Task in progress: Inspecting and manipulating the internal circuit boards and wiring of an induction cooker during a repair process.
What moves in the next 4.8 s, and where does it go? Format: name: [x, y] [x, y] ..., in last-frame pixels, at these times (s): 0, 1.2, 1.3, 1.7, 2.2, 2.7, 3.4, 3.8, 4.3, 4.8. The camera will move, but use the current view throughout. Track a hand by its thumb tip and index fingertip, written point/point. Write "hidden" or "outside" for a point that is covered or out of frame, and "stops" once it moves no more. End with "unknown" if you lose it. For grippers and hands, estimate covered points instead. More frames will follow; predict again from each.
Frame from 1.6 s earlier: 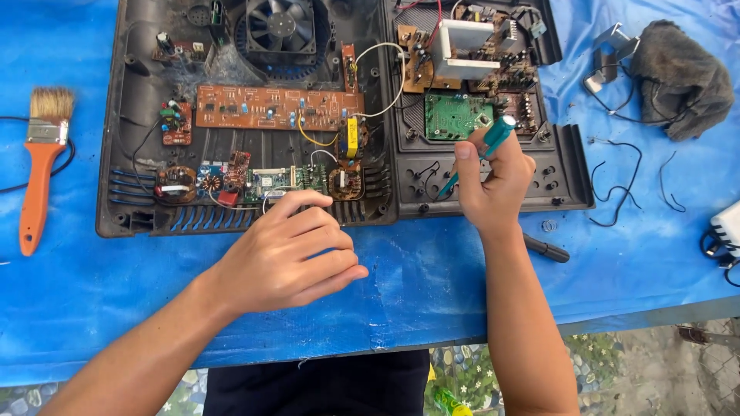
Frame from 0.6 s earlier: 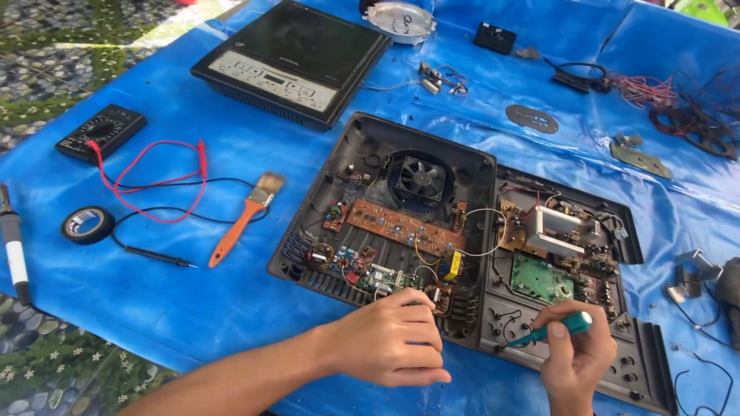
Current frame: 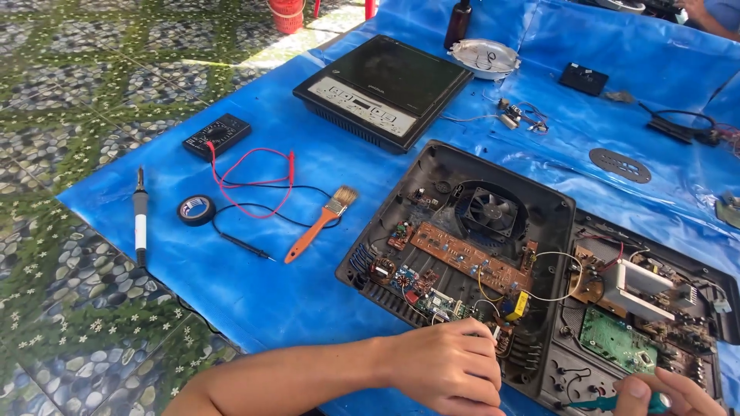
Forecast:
right hand: [643, 374]/[649, 368] [645, 368]/[624, 382] [642, 370]/[624, 384] [663, 371]/[637, 371] [664, 371]/[636, 371] [665, 377]/[657, 374] [666, 379]/[656, 375] [642, 374]/[660, 381] [635, 374]/[644, 378] [645, 377]/[644, 378]

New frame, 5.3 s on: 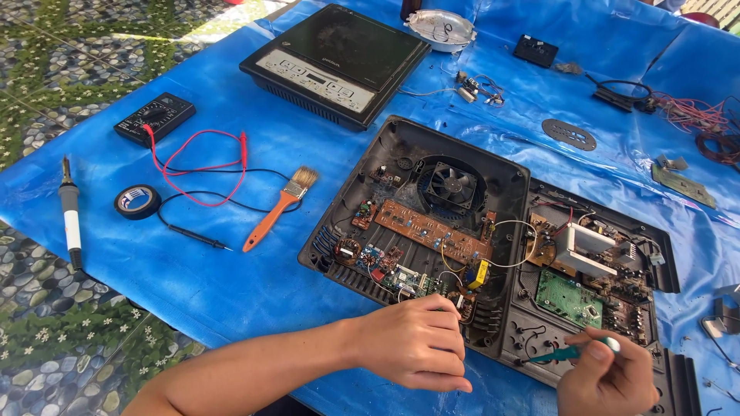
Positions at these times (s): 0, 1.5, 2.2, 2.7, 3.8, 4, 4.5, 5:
right hand: [604, 333]/[593, 329] [590, 328]/[587, 326] stops

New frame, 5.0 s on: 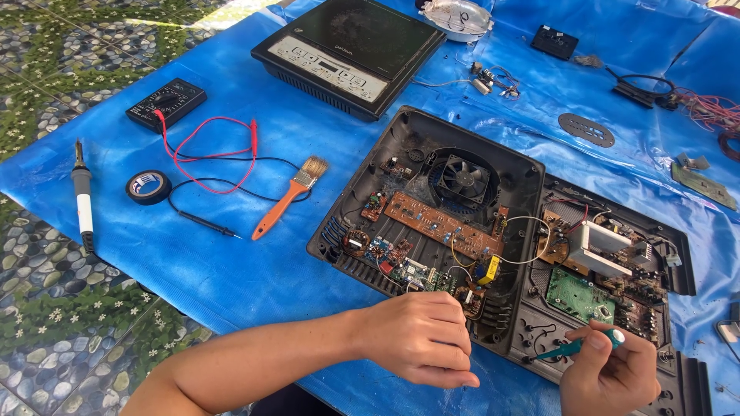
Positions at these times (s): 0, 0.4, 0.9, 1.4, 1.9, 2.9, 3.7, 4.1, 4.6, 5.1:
teal screwdriver with white cap: [575, 347] [574, 347] [576, 348] [574, 350] [574, 357] [573, 352] [586, 359] stops
right hand: [602, 325]/[597, 325] [601, 325]/[598, 325] [602, 326]/[599, 326] [600, 337]/[594, 330] [581, 343]/[586, 341] [587, 335]/[581, 332] [609, 338]/[601, 339] [598, 338]/[588, 340] [633, 366]/[593, 339] [628, 358]/[593, 339]

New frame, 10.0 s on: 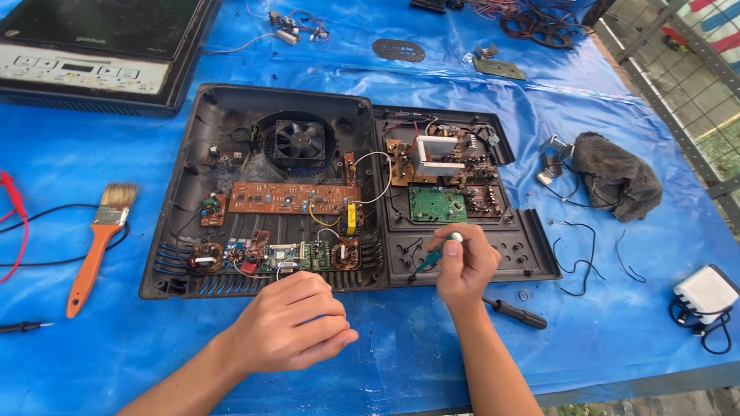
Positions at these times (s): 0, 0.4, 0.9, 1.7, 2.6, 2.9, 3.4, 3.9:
right hand: [453, 240]/[436, 235] [452, 238]/[435, 233] [484, 240]/[462, 234] [453, 242]/[449, 234] [429, 236]/[437, 242] [439, 234]/[444, 239] [419, 241]/[428, 239] [446, 233]/[450, 228]

